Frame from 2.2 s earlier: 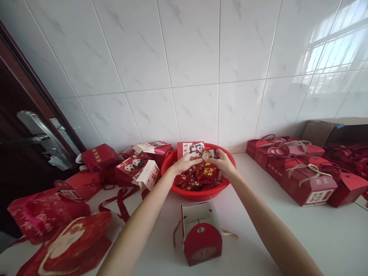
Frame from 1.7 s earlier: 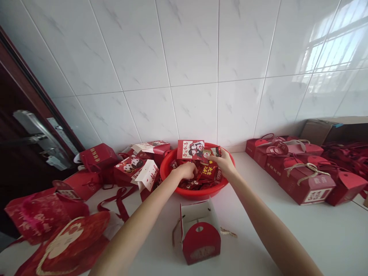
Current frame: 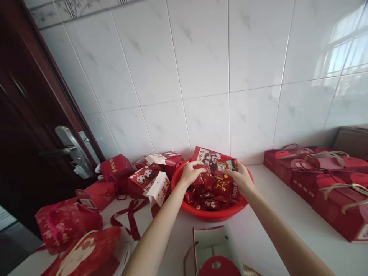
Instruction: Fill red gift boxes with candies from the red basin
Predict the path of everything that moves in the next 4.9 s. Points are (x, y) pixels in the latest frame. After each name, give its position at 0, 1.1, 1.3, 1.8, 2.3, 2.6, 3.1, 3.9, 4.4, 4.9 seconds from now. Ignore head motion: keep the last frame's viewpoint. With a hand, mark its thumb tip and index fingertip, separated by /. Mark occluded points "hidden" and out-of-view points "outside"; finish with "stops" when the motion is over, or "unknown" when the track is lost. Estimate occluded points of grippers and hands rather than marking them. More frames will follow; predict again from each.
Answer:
bunch of red candy packets: (225, 166) (223, 167) (223, 167) (223, 167) (224, 167) (223, 168) (220, 168) (222, 168) (219, 175) (231, 180)
red candy packet with round patterns: hidden hidden hidden hidden hidden hidden hidden (204, 182) (197, 179) (217, 223)
left hand: (203, 169)/(204, 164) (203, 167)/(207, 171) (205, 173)/(207, 175) (203, 168)/(204, 163) (213, 166)/(213, 165) (211, 170)/(215, 168) (207, 189)/(202, 190) (204, 186)/(201, 189) (197, 179)/(195, 182) (214, 222)/(212, 226)
right hand: (219, 167)/(224, 162) (219, 168)/(223, 163) (219, 169)/(224, 163) (219, 168)/(224, 163) (220, 170)/(224, 165) (219, 173)/(223, 167) (218, 172)/(221, 166) (218, 171)/(222, 166) (215, 179)/(216, 168) (223, 192)/(225, 172)

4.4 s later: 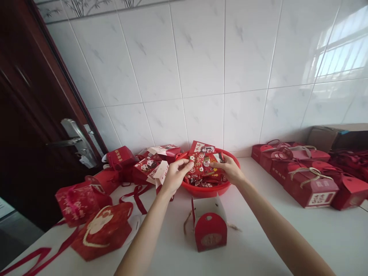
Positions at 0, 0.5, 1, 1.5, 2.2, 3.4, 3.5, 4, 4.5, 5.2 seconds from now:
bunch of red candy packets: (213, 160) (221, 160) (212, 179) (216, 175) (216, 177) (214, 197) (214, 198) (209, 212) stops
red candy packet with round patterns: (196, 163) (210, 190) (190, 186) (198, 182) (201, 183) hidden hidden hidden hidden hidden
left hand: (196, 163)/(194, 166) (208, 189)/(207, 194) (189, 183)/(187, 184) (194, 174)/(192, 174) (198, 209)/(203, 203) (212, 229)/(215, 197) (210, 230)/(214, 197) (208, 229)/(212, 202) (207, 228)/(211, 196) (207, 230)/(211, 202)
right hand: (210, 163)/(211, 156) (215, 168)/(217, 156) (209, 194)/(206, 182) (212, 178)/(210, 172) (217, 183)/(222, 184) unknown

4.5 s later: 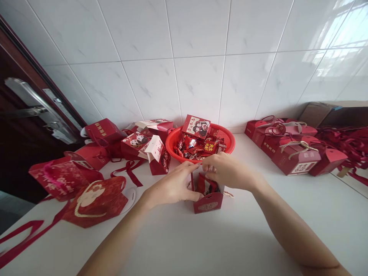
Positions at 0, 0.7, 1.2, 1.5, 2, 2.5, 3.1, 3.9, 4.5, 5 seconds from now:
red arched gift box with rope handles: (208, 195) (208, 197) (209, 198) (210, 196) (211, 195) (211, 195) (210, 198) (206, 194) (206, 202) (223, 205)
left hand: (202, 195)/(206, 169) (202, 197)/(206, 173) (201, 198)/(207, 166) (205, 195)/(208, 167) (209, 188)/(202, 161) (203, 186)/(199, 162) (204, 189)/(205, 179) (199, 184)/(200, 174) (186, 161)/(189, 153) (233, 168)/(225, 137)
right hand: (212, 174)/(210, 177) (214, 187)/(219, 196) (212, 193)/(209, 204) (214, 189)/(216, 194) (219, 185)/(211, 180) (215, 185)/(213, 183) (215, 182)/(210, 172) (209, 178)/(213, 175) (216, 162)/(215, 153) (217, 160)/(218, 147)

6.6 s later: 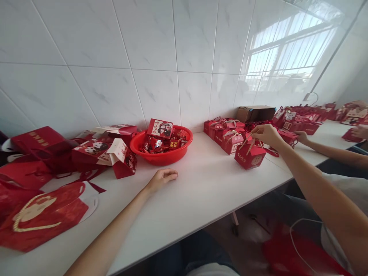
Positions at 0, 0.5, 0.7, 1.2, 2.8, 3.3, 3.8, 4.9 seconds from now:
red arched gift box with rope handles: (250, 155) (257, 146) (257, 146) (249, 148) stops
red floral gift box with Chinese lettering: (13, 198) (13, 198) (13, 198) (13, 198) outside (9, 176) (29, 139) (153, 171)
left hand: (180, 175)/(178, 175) (180, 178)/(179, 177) (180, 178)/(179, 177) (181, 178)/(179, 177) (15, 170)/outside unknown
right hand: (253, 135)/(251, 136) (260, 130)/(259, 131) (259, 130)/(259, 131) (242, 131)/(241, 131) (155, 238)/(158, 237) (154, 237)/(158, 237) (151, 209)/(150, 206) (159, 176)/(158, 171)

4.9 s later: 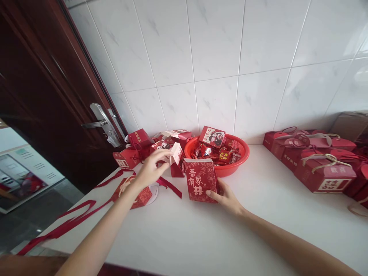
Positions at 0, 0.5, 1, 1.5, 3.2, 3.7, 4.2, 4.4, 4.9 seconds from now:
red floral gift box with Chinese lettering: (201, 181) (202, 183) (201, 186) (202, 186) (215, 196) stops
red candy packet with yellow characters: (224, 156) (224, 156) (224, 156) (224, 156) (222, 157) (225, 146) (225, 147) (226, 147) (228, 144)
left hand: (169, 163)/(174, 157) (196, 163)/(197, 161) (199, 167)/(202, 170) (203, 169)/(205, 170) (219, 164)/(221, 164) (214, 170)/(217, 167) (222, 167)/(222, 165) (218, 168)/(221, 168) (214, 169)/(216, 173)
right hand: (207, 190)/(206, 181) (207, 196)/(207, 181) (214, 187)/(213, 172) (211, 189)/(207, 170) (224, 162)/(220, 154) (227, 149)/(225, 142) (226, 147)/(225, 140) (227, 146)/(225, 141) (229, 144)/(230, 141)

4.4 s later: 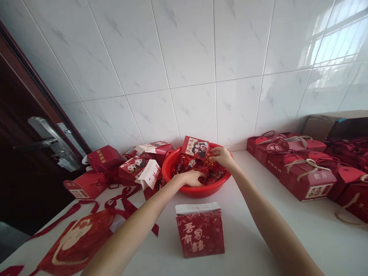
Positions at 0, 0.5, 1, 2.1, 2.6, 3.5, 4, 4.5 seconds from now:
left hand: (203, 186)/(207, 186) (199, 188)/(202, 191) (197, 185)/(206, 186) (198, 161)/(196, 159) (195, 163)/(196, 159) (200, 177)/(205, 170) (194, 175)/(199, 171) (200, 167)/(200, 167)
right hand: (211, 158)/(209, 153) (213, 155)/(214, 153) (213, 153)/(215, 151) (213, 150)/(215, 149) stops

